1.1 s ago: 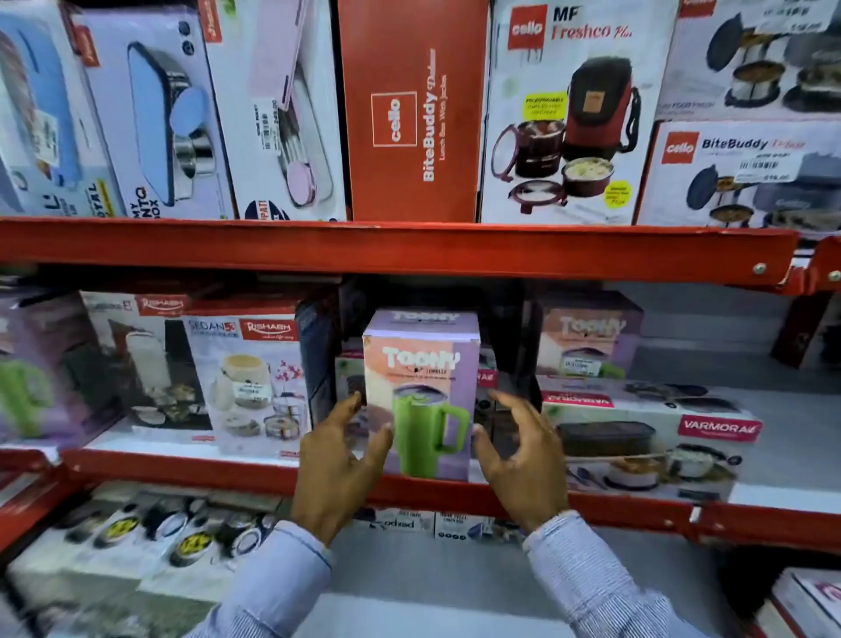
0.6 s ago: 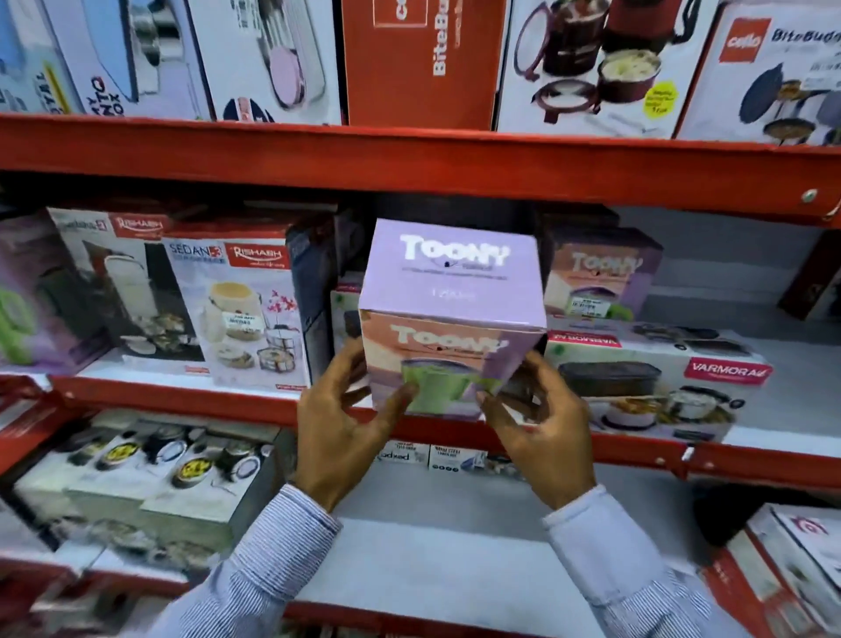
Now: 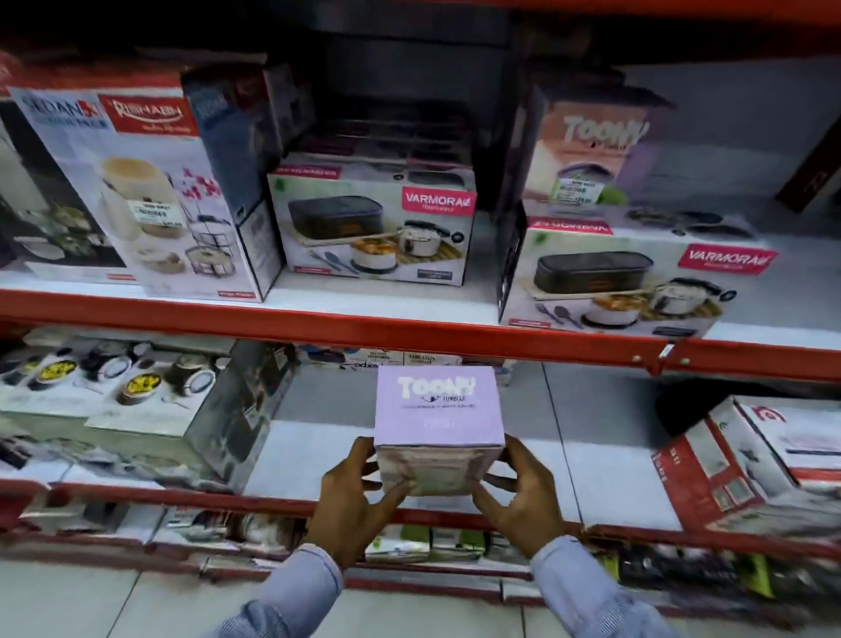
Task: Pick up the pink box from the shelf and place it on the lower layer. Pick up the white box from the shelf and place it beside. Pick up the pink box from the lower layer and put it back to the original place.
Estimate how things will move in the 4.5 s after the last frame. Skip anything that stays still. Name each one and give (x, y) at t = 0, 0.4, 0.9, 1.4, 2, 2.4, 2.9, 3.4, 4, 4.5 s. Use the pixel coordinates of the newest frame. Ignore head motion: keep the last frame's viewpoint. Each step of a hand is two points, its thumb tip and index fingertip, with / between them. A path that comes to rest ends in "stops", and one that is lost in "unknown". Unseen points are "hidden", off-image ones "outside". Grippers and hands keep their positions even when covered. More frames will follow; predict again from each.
pink and purple Toony tumbler box: (438, 434) (436, 442) (443, 433) (443, 433) (443, 433) (443, 433) (443, 433) (450, 441) (666, 257) (616, 233)
white Varmora lunch box carton: (629, 274) (629, 274) (629, 274) (629, 240) (376, 254) (365, 260) stops
left hand: (413, 487)/(399, 445) (397, 490)/(392, 443) (528, 338)/(492, 271) (533, 272)/(501, 218) (299, 295)/(269, 253) (294, 292)/(258, 248) (302, 389)/(277, 349) (425, 479)/(400, 427) (610, 322)/(552, 236) (601, 243)/(557, 210)
right hand: (468, 479)/(479, 433) (464, 487)/(477, 444) (699, 324)/(770, 296) (729, 278)/(742, 256) (470, 287)/(485, 264) (459, 294)/(474, 270) (553, 380)/(553, 372) (477, 478)/(485, 432) (732, 326)/(724, 271) (657, 241)/(666, 205)

